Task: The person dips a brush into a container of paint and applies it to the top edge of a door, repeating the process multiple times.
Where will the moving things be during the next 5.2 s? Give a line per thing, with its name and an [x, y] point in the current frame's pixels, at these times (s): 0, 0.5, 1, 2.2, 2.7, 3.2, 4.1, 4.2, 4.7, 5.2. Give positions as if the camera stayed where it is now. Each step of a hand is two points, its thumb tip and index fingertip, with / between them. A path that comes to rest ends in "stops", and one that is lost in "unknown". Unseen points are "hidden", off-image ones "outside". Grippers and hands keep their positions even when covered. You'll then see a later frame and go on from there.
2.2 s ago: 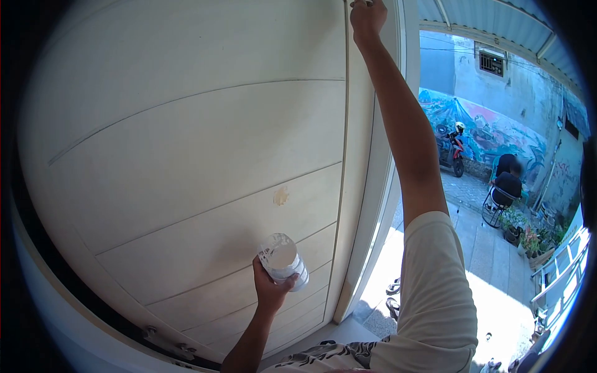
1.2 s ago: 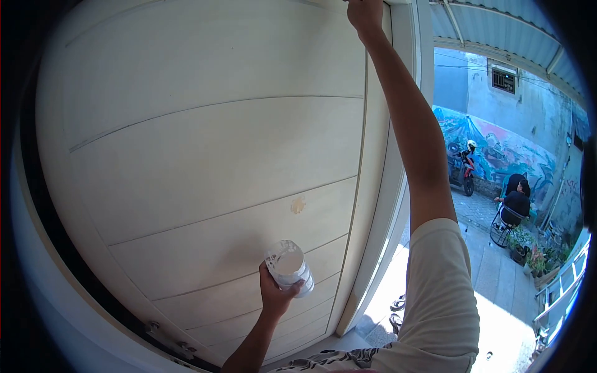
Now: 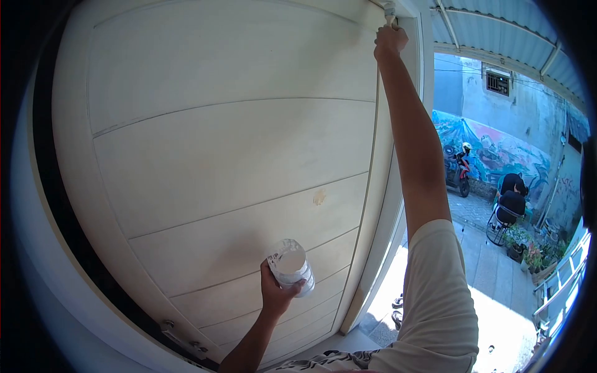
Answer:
white plastic paint container: [290, 266] [290, 267] [291, 267] [379, 294] [382, 312] [379, 359] [398, 329] [398, 324] [409, 318] [407, 314]
wooden-handled paintbrush: [390, 15] [365, 10] hidden [439, 264] [429, 280] [414, 303] [443, 266] [446, 275] [430, 298] [427, 291]
left hand: [304, 281]/[278, 257] [302, 283]/[278, 258] [302, 283]/[282, 258] [387, 310]/[373, 283] [393, 325]/[370, 302] [396, 365]/[359, 356] [413, 328]/[381, 334] [411, 326]/[385, 330] [418, 317]/[402, 317] [416, 316]/[398, 317]
right hand: [384, 27]/[387, 24] [363, 10]/[365, 5] [208, 4]/outside [439, 281]/[439, 274] [435, 292]/[433, 288] [425, 308]/[422, 301] [447, 245]/[441, 240] [448, 253]/[442, 249] [432, 297]/[426, 294] [429, 287]/[422, 282]

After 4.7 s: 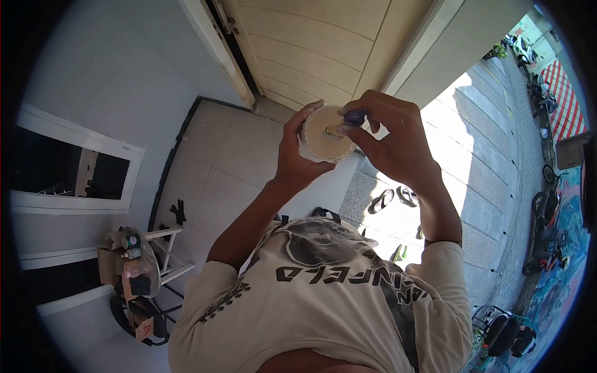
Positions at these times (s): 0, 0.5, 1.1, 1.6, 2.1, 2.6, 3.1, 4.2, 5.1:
white plastic paint container: [326, 134] [331, 130] [340, 129] [337, 126] [313, 100] [254, 69] [256, 43] [308, 2] outside
wooden-handled paintbrush: [343, 126] [357, 119] [355, 130] [372, 135] [321, 98] [242, 56] [248, 33] outside outside
left hand: [340, 160]/[313, 110] [342, 156]/[314, 107] [351, 153]/[326, 105] [345, 150]/[321, 104] [324, 124]/[298, 82] [264, 88]/[243, 54] [264, 61]/[247, 32] [306, 16]/outside [288, 9]/outside
right hand: [347, 129]/[349, 115] [363, 119]/[369, 103] [358, 134]/[362, 118] [387, 144]/[384, 129] [345, 104]/[338, 99] [258, 59]/[252, 55] [256, 35]/[254, 31] outside outside

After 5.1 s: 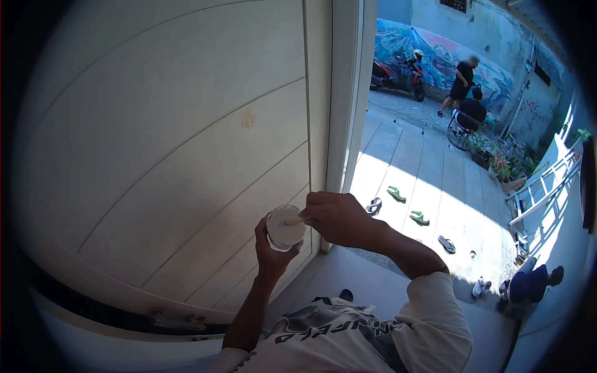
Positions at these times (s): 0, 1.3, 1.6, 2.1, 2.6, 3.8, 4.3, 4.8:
white plastic paint container: [285, 228] [254, 229] [251, 229] [245, 239] [241, 242] [218, 262] [241, 269] [242, 281]
wooden-handled paintbrush: [297, 221] [283, 210] [275, 219] [277, 214] outside outside hidden hidden
left hand: [302, 243]/[271, 216] [276, 245]/[239, 222] [270, 248]/[236, 226] [267, 253]/[231, 230] [265, 257]/[226, 233] [245, 271]/[202, 259] [270, 273]/[223, 269] [275, 282]/[222, 281]
right hand: [309, 222]/[307, 218] [301, 213]/[297, 209] [297, 218]/[289, 211] [293, 214]/[292, 213] outside outside unknown

